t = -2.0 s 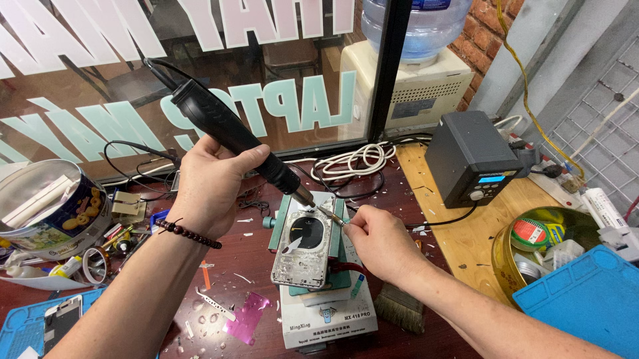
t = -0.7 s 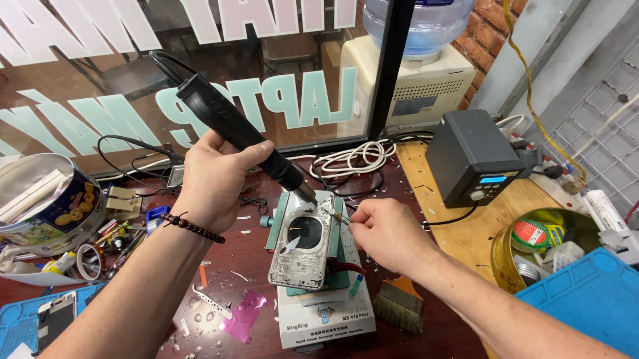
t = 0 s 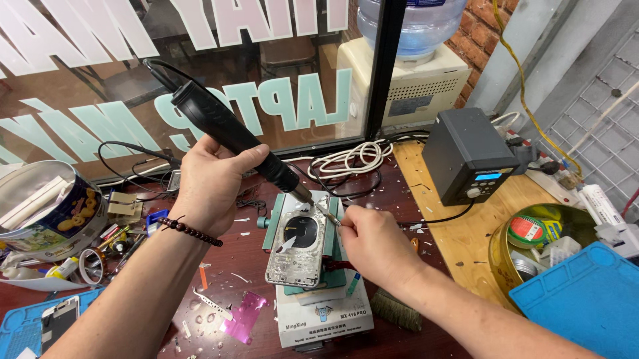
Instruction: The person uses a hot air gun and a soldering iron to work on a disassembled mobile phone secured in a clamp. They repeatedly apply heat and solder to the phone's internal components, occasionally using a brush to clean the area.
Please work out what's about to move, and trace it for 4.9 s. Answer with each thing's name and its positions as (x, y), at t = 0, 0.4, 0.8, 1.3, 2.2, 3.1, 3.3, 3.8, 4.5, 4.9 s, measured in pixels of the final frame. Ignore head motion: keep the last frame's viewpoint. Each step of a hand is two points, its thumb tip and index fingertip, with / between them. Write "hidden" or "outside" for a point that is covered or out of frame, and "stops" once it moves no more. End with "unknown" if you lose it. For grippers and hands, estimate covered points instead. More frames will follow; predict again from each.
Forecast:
black hot air gun: (237, 138) (237, 139) (236, 136) (245, 132) (252, 123) (253, 121) (253, 120) (254, 123) (250, 124) (241, 123)
thin metal scraper tool: (336, 222) (344, 218) (349, 216) (347, 210) (349, 206) (344, 207) (344, 209) (342, 211) (350, 212) (344, 210)
left hand: (264, 150)/(251, 142) (264, 150)/(251, 141) (260, 146)/(248, 137) (270, 144)/(259, 134) (275, 136)/(263, 127) (277, 135)/(267, 124) (277, 135)/(266, 124) (279, 135)/(269, 125) (276, 138)/(264, 125) (266, 132)/(254, 124)
right hand: (345, 226)/(345, 231) (350, 226)/(351, 229) (357, 221)/(360, 227) (353, 215)/(358, 219) (356, 208)/(358, 211) (352, 212)/(355, 217) (347, 209)/(351, 212) (346, 216)/(350, 220) (351, 213)/(356, 219) (344, 213)/(351, 215)

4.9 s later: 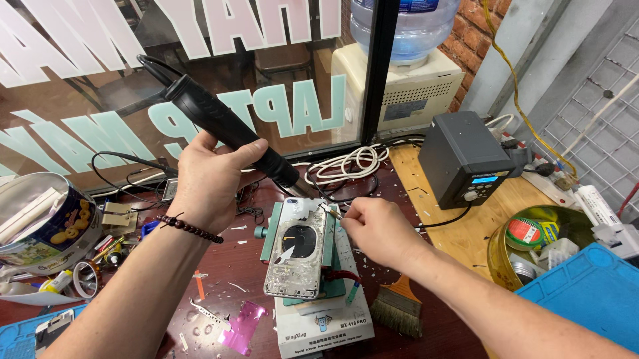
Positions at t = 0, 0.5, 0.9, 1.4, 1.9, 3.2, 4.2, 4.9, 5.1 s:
black hot air gun: (236, 133) (224, 138) (227, 139) (229, 142) (210, 141) (235, 140) stops
thin metal scraper tool: (341, 217) (347, 211) (347, 217) (357, 219) (352, 222) (345, 222) (350, 210) stops
left hand: (261, 142)/(249, 133) (249, 148)/(237, 139) (252, 148)/(241, 142) (255, 151)/(245, 146) (235, 149)/(224, 141) (261, 151)/(248, 142) (261, 146)/(249, 136) (263, 148)/(249, 141) (259, 148)/(247, 142)
right hand: (341, 220)/(349, 222) (351, 217)/(357, 225) (354, 222)/(363, 228) (350, 212)/(355, 222) (356, 229)/(361, 227) (353, 227)/(362, 235) (360, 212)/(368, 217) (354, 212)/(364, 213) (358, 213)/(369, 218)

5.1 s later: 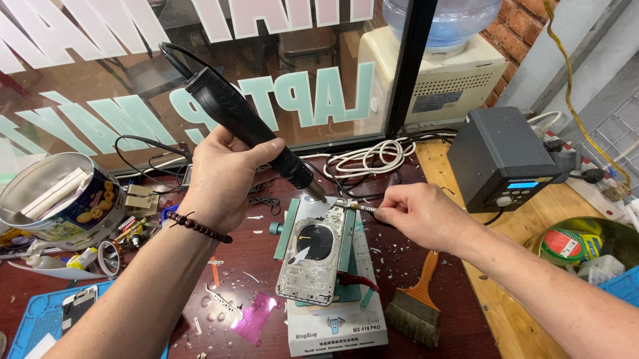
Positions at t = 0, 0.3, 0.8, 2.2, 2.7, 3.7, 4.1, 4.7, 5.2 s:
black hot air gun: (251, 130) (249, 125) (241, 133) (250, 139) (249, 140) (235, 138) (246, 136) (238, 166) (250, 149)
thin metal scraper tool: (372, 209) (371, 208) (376, 213) (369, 211) (362, 209) (378, 213) (374, 226) (387, 244) (349, 244)
left hand: (278, 143)/(266, 136) (277, 138)/(264, 128) (270, 146)/(258, 136) (277, 153)/(263, 143) (277, 151)/(263, 142) (263, 150)/(250, 140) (271, 148)/(263, 138) (245, 156)/(245, 157) (268, 149)/(266, 146)
right hand: (380, 216)/(391, 221) (378, 214)/(387, 225) (384, 219)/(394, 218) (372, 215)/(388, 217) (369, 214)/(381, 214) (383, 217)/(399, 223) (378, 230)/(384, 234) (390, 256)/(389, 244) (351, 254)/(349, 239)

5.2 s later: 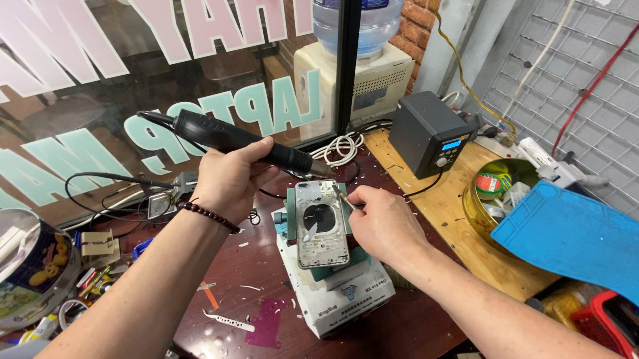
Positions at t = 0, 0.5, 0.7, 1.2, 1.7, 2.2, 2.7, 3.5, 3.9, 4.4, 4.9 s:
black hot air gun: (248, 146) (251, 141) (252, 131) (256, 129) (260, 131) (258, 132) (259, 132) (257, 133) (255, 133) (253, 134) (229, 137)
thin metal scraper tool: (352, 205) (331, 200) (334, 205) (333, 202) (335, 205) (334, 203) (334, 201) (334, 198) (333, 198) (347, 200) (391, 213)
left hand: (266, 141)/(261, 141) (266, 141)/(254, 134) (270, 131)/(262, 126) (272, 131)/(267, 128) (277, 130)/(270, 126) (275, 133)/(269, 129) (274, 134)/(269, 129) (273, 136)/(266, 133) (271, 134)/(265, 129) (268, 135)/(265, 137) (245, 137)/(246, 138)
right hand: (358, 212)/(350, 204) (334, 223)/(338, 210) (334, 222)/(340, 211) (338, 220)/(339, 210) (337, 219)/(340, 211) (338, 216)/(340, 207) (336, 214)/(339, 208) (338, 211)/(339, 204) (338, 208)/(336, 202) (349, 206)/(349, 207) (380, 201)/(378, 198)

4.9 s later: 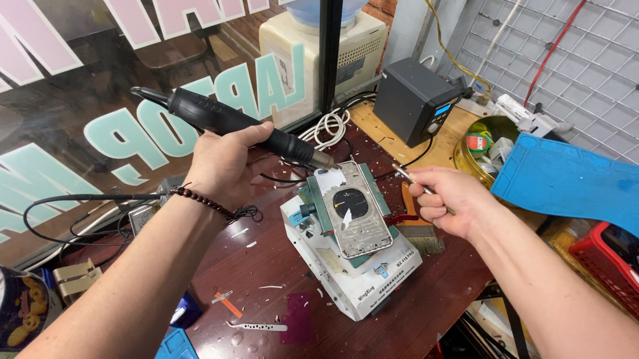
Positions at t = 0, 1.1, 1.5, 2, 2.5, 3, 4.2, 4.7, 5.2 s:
black hot air gun: (247, 129) (262, 158) (281, 169) (288, 163) (295, 173) (297, 170) (295, 158) stops
thin metal scraper tool: (420, 185) (393, 210) (395, 237) (400, 256) (406, 258) (402, 250) (407, 248) (402, 246) (397, 238)
left hand: (267, 127)/(264, 127) (280, 157)/(277, 154) (300, 169)/(293, 164) (305, 167)/(300, 164) (311, 177)/(306, 170) (315, 173)/(309, 167) (314, 161)/(306, 155) stops
right hand: (409, 175)/(403, 173) (398, 217)/(395, 209) (398, 248)/(398, 238) (404, 271)/(402, 261) (415, 273)/(407, 258) (412, 267)/(405, 258) (409, 260)/(407, 240) (410, 254)/(400, 244) (405, 247)/(392, 238)

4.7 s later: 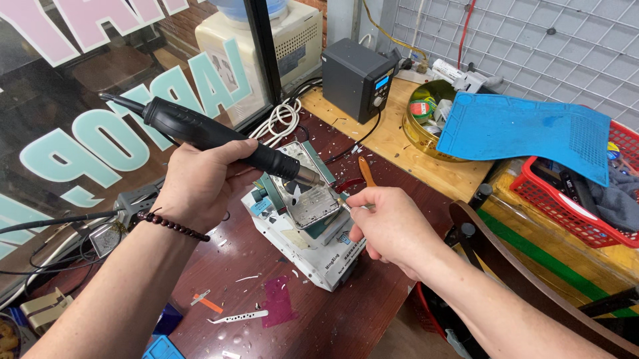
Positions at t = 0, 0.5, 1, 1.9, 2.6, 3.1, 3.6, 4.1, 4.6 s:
black hot air gun: (229, 142) (227, 141) (229, 143) (228, 144) (221, 141) (206, 137) (216, 141) (224, 139) (224, 141)
thin metal scraper tool: (346, 206) (340, 200) (345, 203) (339, 197) (332, 187) (332, 152) (340, 201) stops
left hand: (248, 143)/(245, 141) (246, 143)/(241, 142) (248, 143)/(243, 140) (247, 145)/(243, 142) (242, 140)/(236, 138) (229, 135)/(223, 135) (236, 143)/(229, 139) (248, 141)/(238, 137) (246, 142)/(238, 138)
right hand: (353, 212)/(347, 206) (347, 206)/(338, 202) (352, 212)/(345, 207) (345, 198)/(339, 198) (339, 188)/(333, 196) (336, 154)/(332, 153) (344, 206)/(338, 196) stops

